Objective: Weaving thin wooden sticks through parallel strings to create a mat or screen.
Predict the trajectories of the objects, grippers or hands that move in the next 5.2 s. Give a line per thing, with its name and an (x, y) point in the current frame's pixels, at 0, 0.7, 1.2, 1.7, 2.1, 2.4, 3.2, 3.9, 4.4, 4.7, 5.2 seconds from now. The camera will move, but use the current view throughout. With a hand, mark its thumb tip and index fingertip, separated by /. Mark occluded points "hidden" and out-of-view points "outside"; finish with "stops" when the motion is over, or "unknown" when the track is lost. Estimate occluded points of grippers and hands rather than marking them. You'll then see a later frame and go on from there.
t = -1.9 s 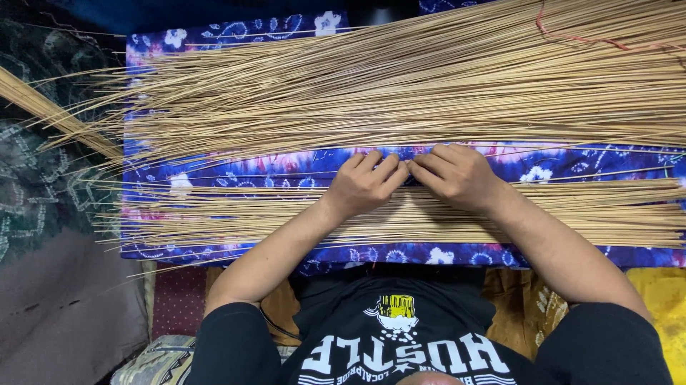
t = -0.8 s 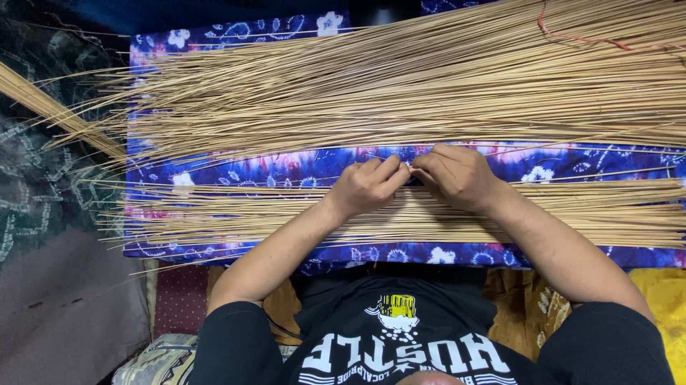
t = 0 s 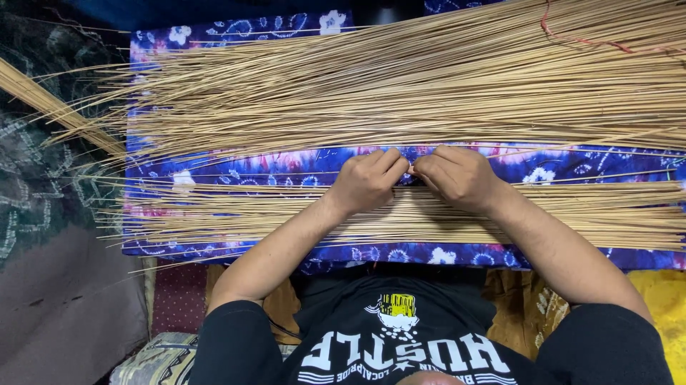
left hand: (384, 176)/(399, 169) (399, 163)/(403, 157) (405, 167)/(403, 165) (402, 165)/(401, 162) (400, 163)/(400, 163) (400, 168)/(401, 164) (390, 171)/(402, 162) (389, 168)/(402, 160) (398, 167)/(399, 167) (400, 167)/(399, 166) (394, 165)/(403, 163)

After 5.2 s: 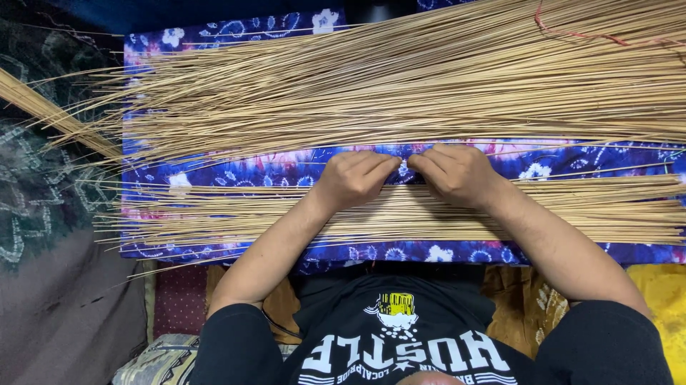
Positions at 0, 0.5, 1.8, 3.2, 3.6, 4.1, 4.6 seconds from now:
left hand: (390, 164)/(399, 162) (394, 166)/(394, 163) (388, 161)/(383, 167) (394, 161)/(377, 169) stops

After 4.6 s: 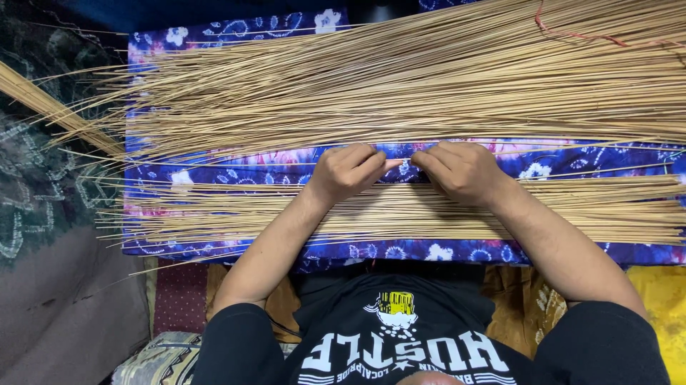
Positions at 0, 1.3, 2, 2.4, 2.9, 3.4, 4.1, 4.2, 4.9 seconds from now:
left hand: (392, 158)/(378, 165) (390, 159)/(388, 162) (379, 154)/(380, 159) (366, 156)/(378, 158) (365, 162)/(377, 165) (364, 163)/(377, 167) (373, 156)/(371, 159) (376, 155)/(372, 156) (371, 148)/(372, 147)

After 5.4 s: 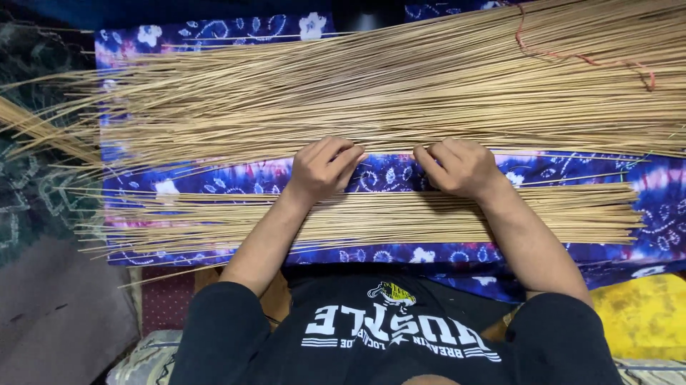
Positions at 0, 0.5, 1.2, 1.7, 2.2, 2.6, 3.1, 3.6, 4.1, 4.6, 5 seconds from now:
thin wooden stick: (382, 152) (387, 156) (387, 162) (388, 159) (386, 166) (384, 172) (382, 171) (382, 165) (381, 157) (385, 158) (386, 155)
left hand: (362, 155)/(361, 153) (367, 157)/(367, 153) (372, 166)/(369, 163) (367, 164)/(360, 164) (360, 170)/(359, 168) (357, 179)/(357, 179) (356, 175)/(357, 178) (353, 164)/(350, 169) (344, 155)/(347, 160) (360, 160)/(357, 157) (357, 166)/(357, 165)
right hand: (430, 161)/(417, 150) (429, 157)/(419, 153) (425, 158)/(418, 160) (426, 158)/(418, 156) (423, 162)/(418, 160) (423, 168)/(414, 164) (425, 170)/(412, 164) (427, 166)/(417, 160) (430, 158)/(425, 155) (427, 153)/(424, 154) (426, 162)/(419, 159)

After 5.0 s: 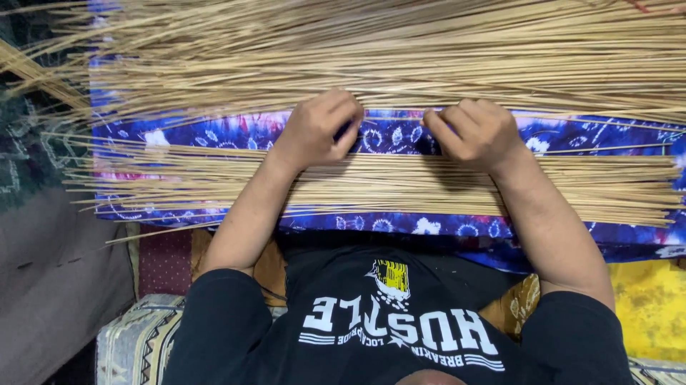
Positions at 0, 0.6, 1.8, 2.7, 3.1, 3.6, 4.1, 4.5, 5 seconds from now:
left hand: (359, 121)/(358, 119) (342, 127)/(356, 121) (338, 131)/(355, 119) (365, 111)/(364, 111) (366, 111)/(366, 109) (357, 103)/(345, 112) (356, 97)/(350, 92) (358, 96)/(360, 91) (355, 95)/(355, 96)
right hand: (437, 117)/(429, 115) (440, 119)/(429, 115) (439, 118)/(430, 118) (444, 115)/(435, 108) (447, 109)/(435, 106) (449, 112)/(437, 110) (451, 113)/(436, 108) (452, 115)/(436, 104) (448, 109)/(433, 108)

